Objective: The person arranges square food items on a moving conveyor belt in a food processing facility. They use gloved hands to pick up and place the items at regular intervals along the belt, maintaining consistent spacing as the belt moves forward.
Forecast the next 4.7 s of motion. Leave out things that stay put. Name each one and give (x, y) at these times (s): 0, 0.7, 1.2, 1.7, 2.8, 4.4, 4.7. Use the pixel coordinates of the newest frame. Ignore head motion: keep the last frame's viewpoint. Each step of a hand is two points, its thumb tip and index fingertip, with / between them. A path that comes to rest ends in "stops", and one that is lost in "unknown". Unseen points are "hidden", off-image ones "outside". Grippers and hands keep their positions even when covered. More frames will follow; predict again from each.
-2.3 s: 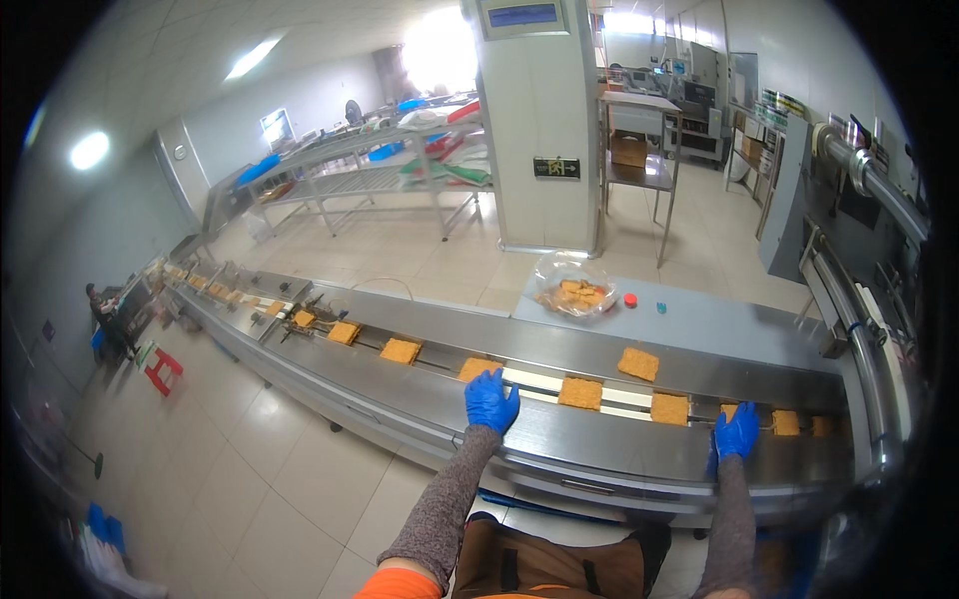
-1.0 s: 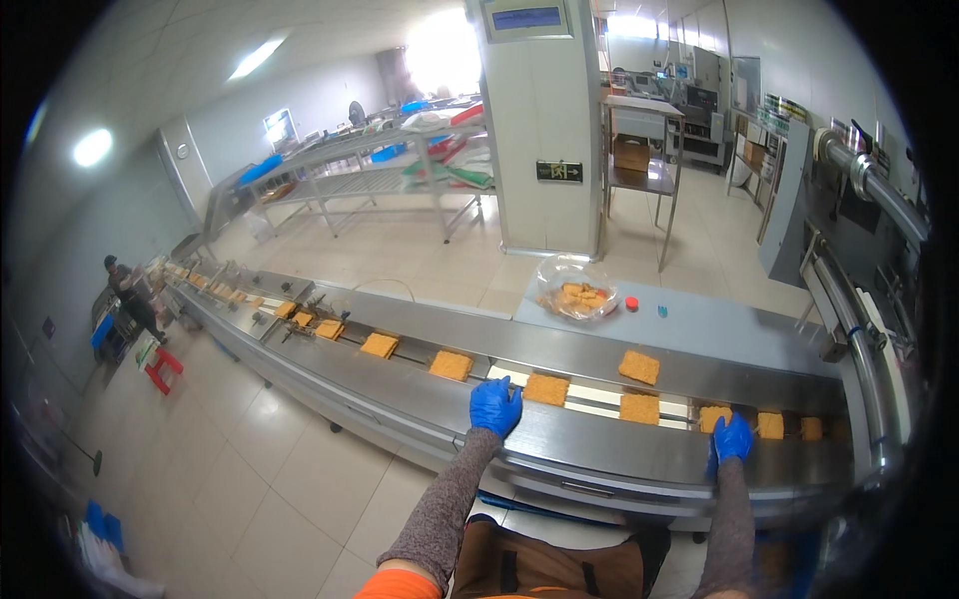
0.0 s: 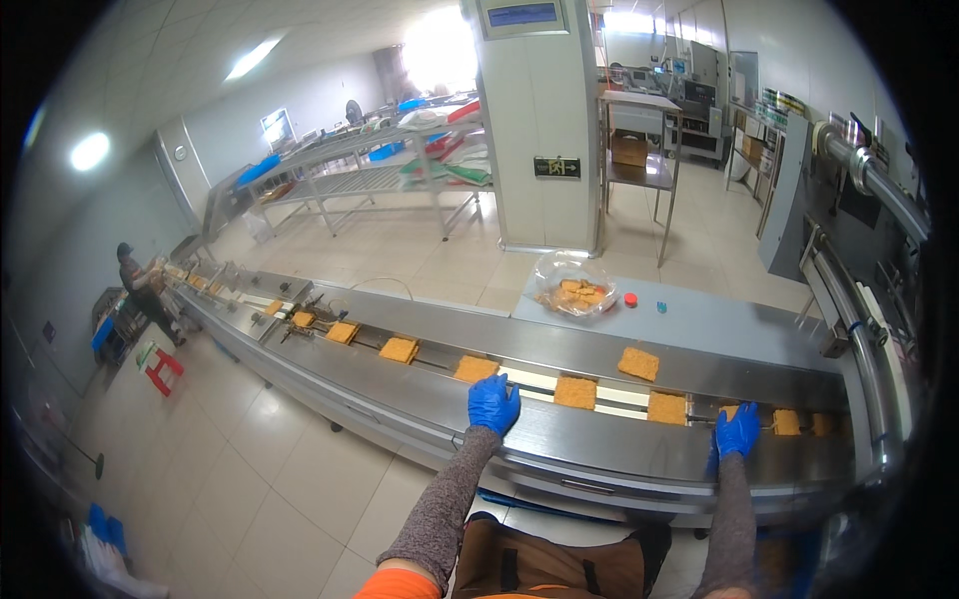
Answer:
left hand: (516, 387)/(506, 381) (516, 387)/(506, 381) (516, 388)/(507, 385) (516, 387)/(507, 386) (515, 388)/(509, 380) (292, 312)/(262, 306) (273, 314)/(256, 307)
right hand: (726, 412)/(747, 404) (725, 413)/(745, 405) (722, 412)/(735, 408) (725, 412)/(742, 403) (723, 413)/(735, 410) (741, 479)/(754, 467) unknown

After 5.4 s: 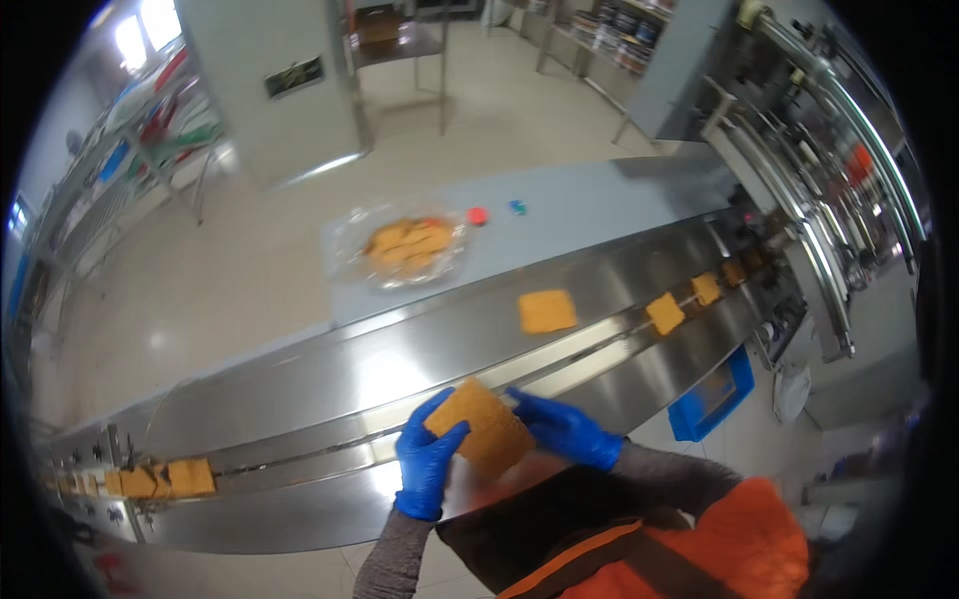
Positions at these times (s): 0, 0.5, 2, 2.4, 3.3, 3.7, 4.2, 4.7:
square golden cracker: (478, 425) (630, 362) hidden hidden hidden hidden hidden hidden
overlapping square golden crackers: hidden hidden (475, 403) (614, 331) (671, 305) (701, 291) hidden hidden
square golden cracker: hidden hidden hidden hidden (690, 279) (747, 278) hidden hidden
chipped golden crackers: hidden hidden (307, 465) (307, 465) (307, 465) (433, 386) (566, 347) (543, 388)
left hand: (462, 431)/(443, 397) (624, 367)/(614, 346) (448, 394)/(377, 382) (602, 329)/(543, 309) (660, 306)/(633, 274) (458, 368)/(390, 346) (544, 338)/(517, 332) (516, 393)/(493, 375)
right hand: (532, 426)/(519, 393) (697, 287)/(695, 287) (709, 264)/(715, 256) (647, 324)/(645, 297) (698, 272)/(703, 258) (684, 310)/(680, 293) (705, 277)/(712, 261) (656, 310)/(667, 287)

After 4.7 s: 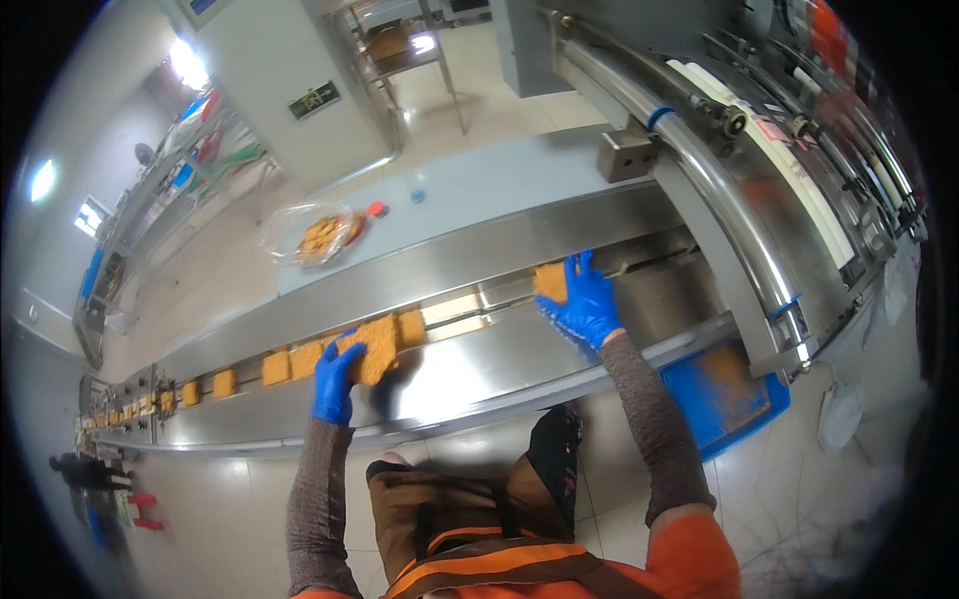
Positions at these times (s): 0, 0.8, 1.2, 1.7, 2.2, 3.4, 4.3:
chipped golden crackers: (372, 347) (334, 383) (317, 400) stops
square golden cracker: hidden (350, 344) (381, 310) (443, 368) (430, 363) (430, 363) hidden
square golden cracker: hidden (494, 291) (614, 274) (578, 326) (587, 326) stops
stack of square golden crackers: hidden hidden hidden (561, 280) (578, 246) (538, 338) (447, 358)
left hand: (357, 349)/(353, 335) (362, 337)/(346, 334) (387, 296)/(380, 294) (452, 345)/(425, 317) (580, 248)/(558, 226) (546, 368)/(528, 311) (461, 381)/(438, 329)
right hand: (554, 289)/(572, 263) (492, 294)/(512, 287) (614, 266)/(607, 256) (589, 338)/(583, 319) (657, 250)/(664, 244) (623, 263)/(629, 244) (615, 262)/(628, 239)

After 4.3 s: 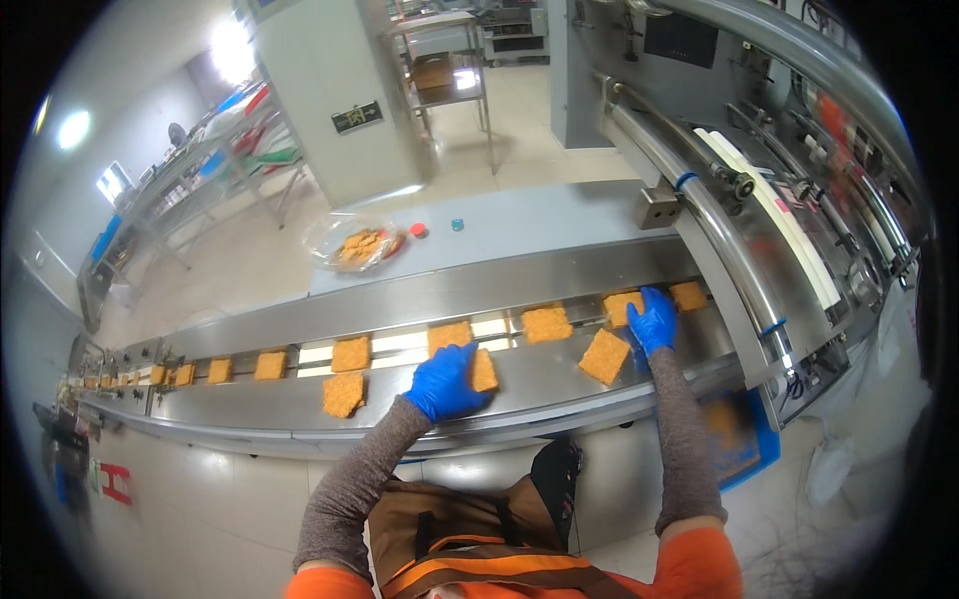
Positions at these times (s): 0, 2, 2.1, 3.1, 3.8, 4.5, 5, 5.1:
square golden cracker: (605, 356) (605, 356) (605, 356) (605, 356) (588, 354) (386, 288) (404, 286) (404, 286)
stack of square golden crackers: (478, 370) (368, 380) (369, 379) (426, 289) stops
left hand: (486, 393)/(470, 344) (378, 407)/(366, 363) (380, 406)/(367, 362) (385, 319)/(366, 261) (314, 385)/(277, 376) (290, 384)/(275, 375) (267, 381)/(239, 379) (281, 378)/(250, 371)
right hand: (631, 307)/(644, 288) (632, 304)/(643, 294) (632, 304)/(642, 296) (647, 296)/(655, 287) (577, 364)/(597, 330) (361, 283)/(400, 262) (668, 344)/(708, 343) (671, 360)/(710, 357)

